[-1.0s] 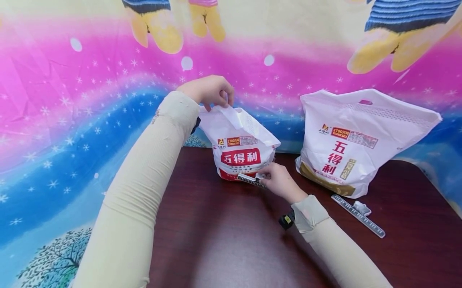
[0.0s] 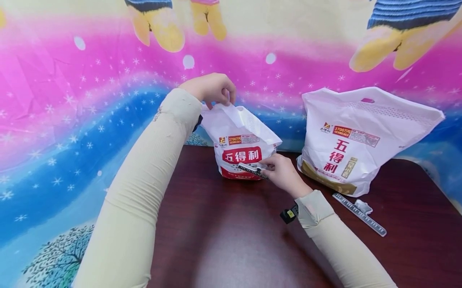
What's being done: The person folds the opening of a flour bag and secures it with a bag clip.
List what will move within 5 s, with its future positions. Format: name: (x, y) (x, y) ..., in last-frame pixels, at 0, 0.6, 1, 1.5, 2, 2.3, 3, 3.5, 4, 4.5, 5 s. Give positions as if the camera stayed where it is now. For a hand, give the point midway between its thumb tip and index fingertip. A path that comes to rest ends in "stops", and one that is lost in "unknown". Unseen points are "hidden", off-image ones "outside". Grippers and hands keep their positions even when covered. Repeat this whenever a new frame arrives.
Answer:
long gray bag clip: (258, 171) (259, 169) (260, 165) (261, 164) (261, 158) (262, 154) (267, 149) (272, 146) (275, 140) (277, 135) (277, 134)
right hand: (262, 168) (264, 167) (265, 165) (267, 163) (268, 159) (270, 155) (276, 149) (281, 143) (285, 136) (286, 131) (284, 128)

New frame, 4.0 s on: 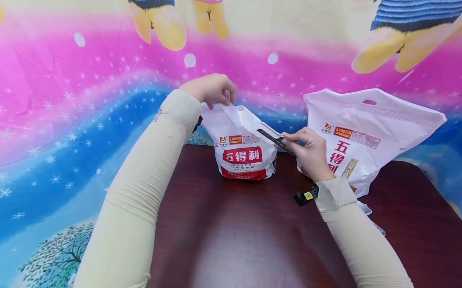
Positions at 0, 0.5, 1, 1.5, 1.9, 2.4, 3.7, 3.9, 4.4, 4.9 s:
long gray bag clip: (276, 141) (279, 136) (278, 134) (277, 131) (274, 130) (270, 128) (265, 131) stops
right hand: (286, 137) (288, 131) (286, 129) (286, 125) (281, 123) (278, 122) (273, 125) (273, 125) stops

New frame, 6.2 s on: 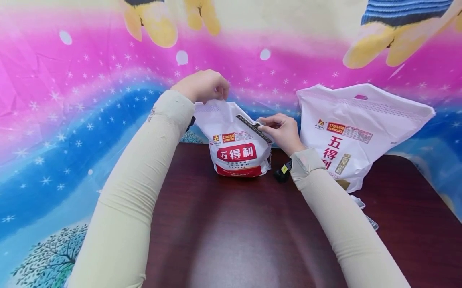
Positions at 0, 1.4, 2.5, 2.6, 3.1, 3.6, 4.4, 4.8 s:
white flour bag with red label: (235, 141) (233, 141) (230, 140) (229, 140) (229, 140) (226, 141) (217, 140) (217, 140)
long gray bag clip: (255, 128) (253, 128) (252, 129) (252, 129) (251, 128) (238, 127) stops
left hand: (226, 98) (227, 100) (230, 101) (231, 101) (232, 101) (236, 102) (245, 108) (252, 111)
right hand: (262, 123) (262, 123) (264, 126) (264, 126) (268, 127) (276, 130) (300, 134) (316, 134)

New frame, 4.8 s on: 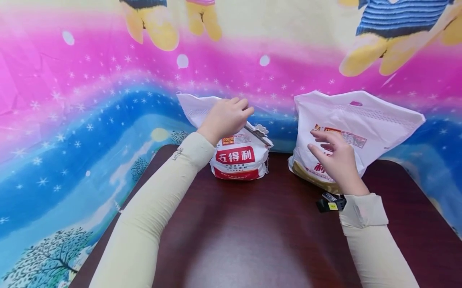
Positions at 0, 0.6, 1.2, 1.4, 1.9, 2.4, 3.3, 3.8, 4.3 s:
left hand: (252, 115) (273, 119) (286, 119) (293, 118) (311, 111) (326, 108) (346, 105) (362, 102) (367, 101)
right hand: (313, 138) (339, 140) (367, 140) (375, 140) (395, 147) (405, 149) (390, 148) (389, 147) (392, 144)

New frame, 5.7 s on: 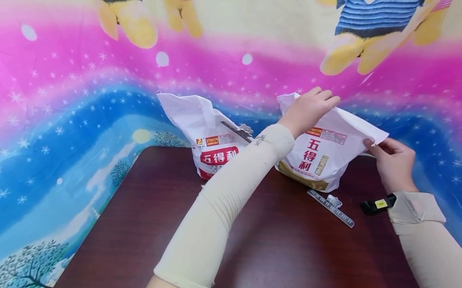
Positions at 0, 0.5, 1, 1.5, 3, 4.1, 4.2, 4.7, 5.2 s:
left hand: (337, 108) (335, 107) (334, 108) (334, 106) (334, 107) (357, 123) (355, 125) (358, 129) (356, 131)
right hand: (371, 137) (373, 138) (391, 127) (378, 130) (365, 131) (365, 130) (365, 131) (365, 131) (360, 132)

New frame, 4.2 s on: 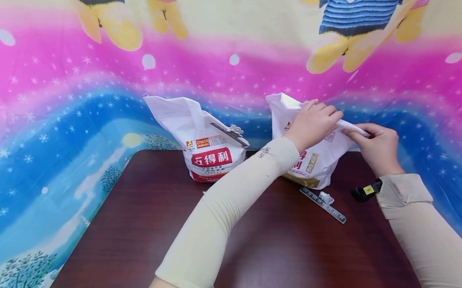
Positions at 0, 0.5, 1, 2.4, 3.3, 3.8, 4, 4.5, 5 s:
left hand: (342, 122) (344, 126) (343, 128) (327, 122) (323, 111) (323, 109) stops

